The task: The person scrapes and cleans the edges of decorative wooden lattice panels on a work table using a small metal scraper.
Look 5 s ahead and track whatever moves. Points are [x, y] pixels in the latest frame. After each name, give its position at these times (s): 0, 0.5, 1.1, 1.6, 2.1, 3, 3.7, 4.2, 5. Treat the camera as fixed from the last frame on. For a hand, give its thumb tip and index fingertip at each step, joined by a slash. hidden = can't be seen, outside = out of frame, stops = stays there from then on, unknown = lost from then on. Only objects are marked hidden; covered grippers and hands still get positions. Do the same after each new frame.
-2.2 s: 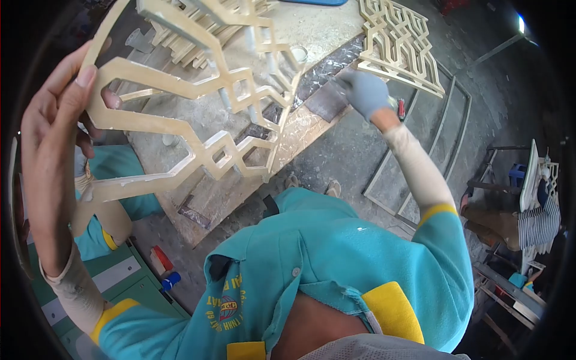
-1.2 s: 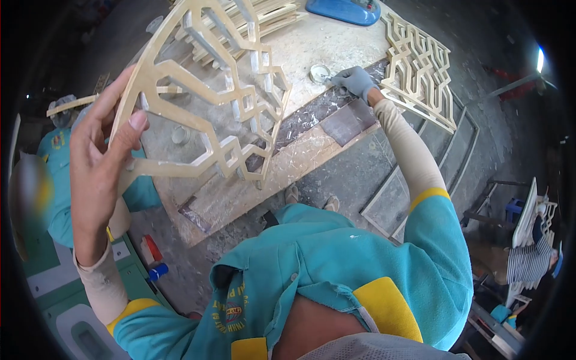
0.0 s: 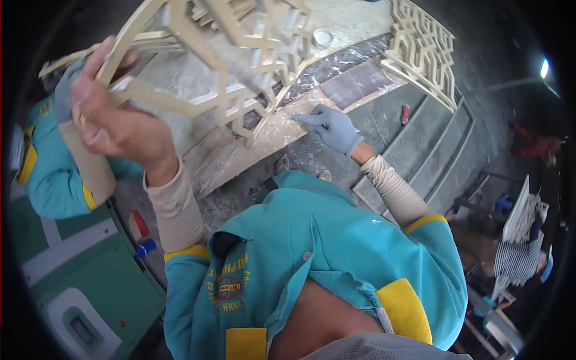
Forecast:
wooden lattice panel: [239, 54] [219, 60] [199, 78] [195, 77] [197, 77] [196, 77] [200, 75] [199, 74] [241, 48]
small metal scraper: [301, 121] [270, 126] [311, 130] [305, 138] [308, 141] [312, 136] [307, 147] [308, 144] [349, 125]
left hand: [75, 87]/[108, 43] [79, 81]/[106, 42] [78, 90]/[106, 48] [81, 91]/[110, 48] [81, 82]/[105, 45] [78, 84]/[98, 49] [81, 86]/[106, 48] [77, 81]/[103, 45] [85, 47]/[111, 26]
right hand: [312, 126]/[296, 118] [289, 128]/[265, 125] [288, 129]/[271, 120] [285, 141]/[264, 135] [286, 140]/[267, 131] [289, 134]/[271, 122] [284, 143]/[268, 130] [284, 145]/[268, 134] [353, 137]/[352, 128]

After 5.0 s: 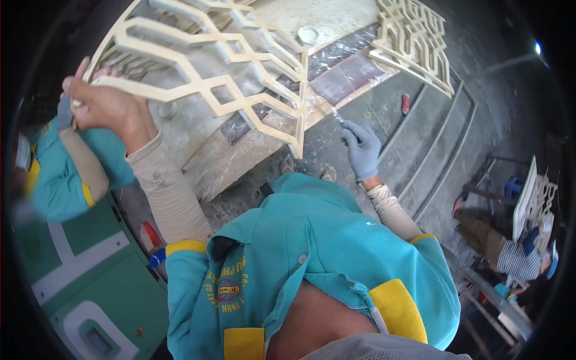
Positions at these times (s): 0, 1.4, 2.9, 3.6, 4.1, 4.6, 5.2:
wooden lattice panel: [216, 58] [270, 58] [231, 70] [238, 72] [235, 75] [230, 76] [221, 73]
small metal scraper: [340, 120] [325, 155] [335, 148] [328, 138] [328, 140] [335, 130] [304, 117]
left hand: [71, 80]/[93, 56] [106, 94]/[152, 49] [55, 145]/[92, 91] [59, 160]/[96, 96] [60, 164]/[97, 97] [60, 152]/[97, 90] [59, 142]/[91, 89]
right hand: [345, 132]/[343, 123] [300, 146]/[284, 134] [312, 137]/[296, 122] [305, 129]/[292, 118] [304, 133]/[289, 124] [308, 124]/[295, 114] [301, 115]/[305, 121]

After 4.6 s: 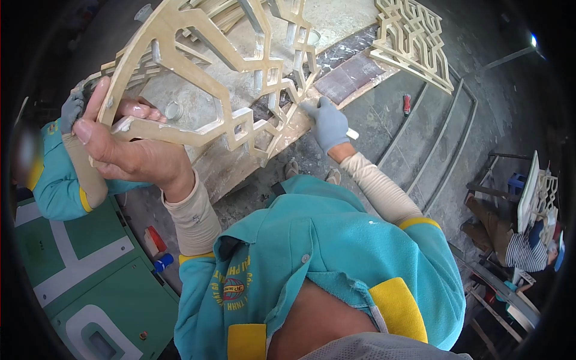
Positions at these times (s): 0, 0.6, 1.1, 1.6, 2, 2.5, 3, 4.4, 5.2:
wooden lattice panel: [245, 67] [235, 66] [233, 65] [234, 65] [236, 64] [217, 86] [212, 89] [206, 80] [210, 80]
small metal scraper: [340, 128] [309, 116] [332, 127] [335, 131] [337, 134] [343, 131] [323, 138] [338, 131] [334, 130]
left hand: [76, 129]/[114, 78] [73, 123]/[107, 77] [74, 119]/[108, 76] [73, 122]/[108, 75] [69, 132]/[107, 80] [59, 190]/[87, 135] [61, 201]/[82, 145] [59, 159]/[83, 121] [59, 183]/[79, 135]
right hand: [313, 122]/[300, 113] [307, 115]/[310, 120] [307, 120]/[300, 111] [305, 126]/[300, 121] [315, 131]/[301, 121] [324, 126]/[310, 114] [302, 129]/[294, 117] [318, 119]/[303, 104] [311, 123]/[292, 110]

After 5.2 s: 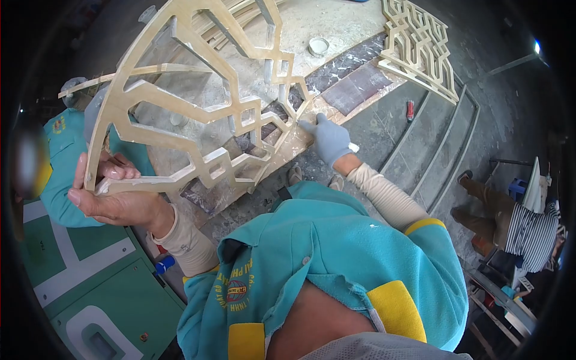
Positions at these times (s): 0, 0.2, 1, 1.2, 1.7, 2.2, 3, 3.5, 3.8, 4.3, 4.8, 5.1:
wooden lattice panel: [225, 97] [225, 99] [230, 96] [231, 97] [230, 91] [232, 76] [226, 92] [228, 92] stops
small metal scraper: [342, 142] [343, 132] [344, 129] [345, 131] [337, 98] [337, 101] [336, 106] [314, 110] [340, 112] [344, 126] [344, 135] [341, 139]
left hand: [70, 203]/[87, 151] [70, 203]/[89, 151] [73, 213]/[93, 157] [73, 212]/[92, 158] [73, 205]/[92, 155] [76, 208]/[88, 161] [71, 203]/[89, 153] [72, 206]/[89, 154] [72, 205]/[88, 153] [72, 205]/[87, 154] [73, 218]/[90, 160] [75, 223]/[90, 165]
right hand: [319, 135]/[301, 121] [323, 126]/[305, 111] [321, 122]/[307, 111] [320, 129]/[304, 119] [336, 103]/[330, 99] [325, 44]/[329, 41] [343, 109]/[333, 105] [327, 111]/[314, 109] [323, 116]/[306, 112] [321, 125]/[306, 120] [320, 132]/[304, 122] [317, 130]/[303, 119]

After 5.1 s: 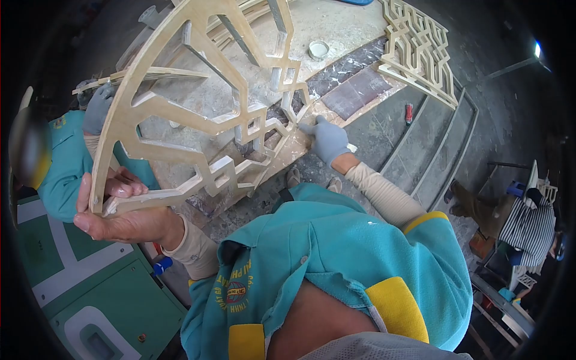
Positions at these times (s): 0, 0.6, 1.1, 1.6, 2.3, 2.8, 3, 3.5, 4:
small metal scraper: [340, 143] [347, 133] [345, 137] [311, 131] [306, 120] [320, 114] [348, 133] [341, 139] [328, 130]
left hand: [76, 230]/[90, 171] [78, 232]/[90, 172] [76, 228]/[90, 168] [73, 217]/[89, 161] [73, 216]/[88, 161] [74, 220]/[89, 162] [75, 223]/[88, 165] [75, 222]/[88, 164] [67, 195]/[84, 145]
right hand: [317, 134]/[302, 123] [323, 126]/[310, 111] [321, 129]/[307, 117] [311, 138]/[303, 126] [309, 129]/[303, 117] [321, 118]/[315, 105] [324, 123]/[311, 111] [319, 132]/[306, 118] [326, 135]/[314, 126]

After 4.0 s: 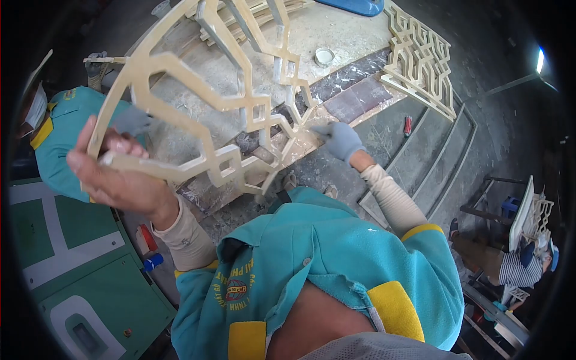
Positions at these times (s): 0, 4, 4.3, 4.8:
wooden lattice panel: [236, 90] hidden [331, 27] [361, 47]
small metal scraper: [328, 134] hidden hidden outside

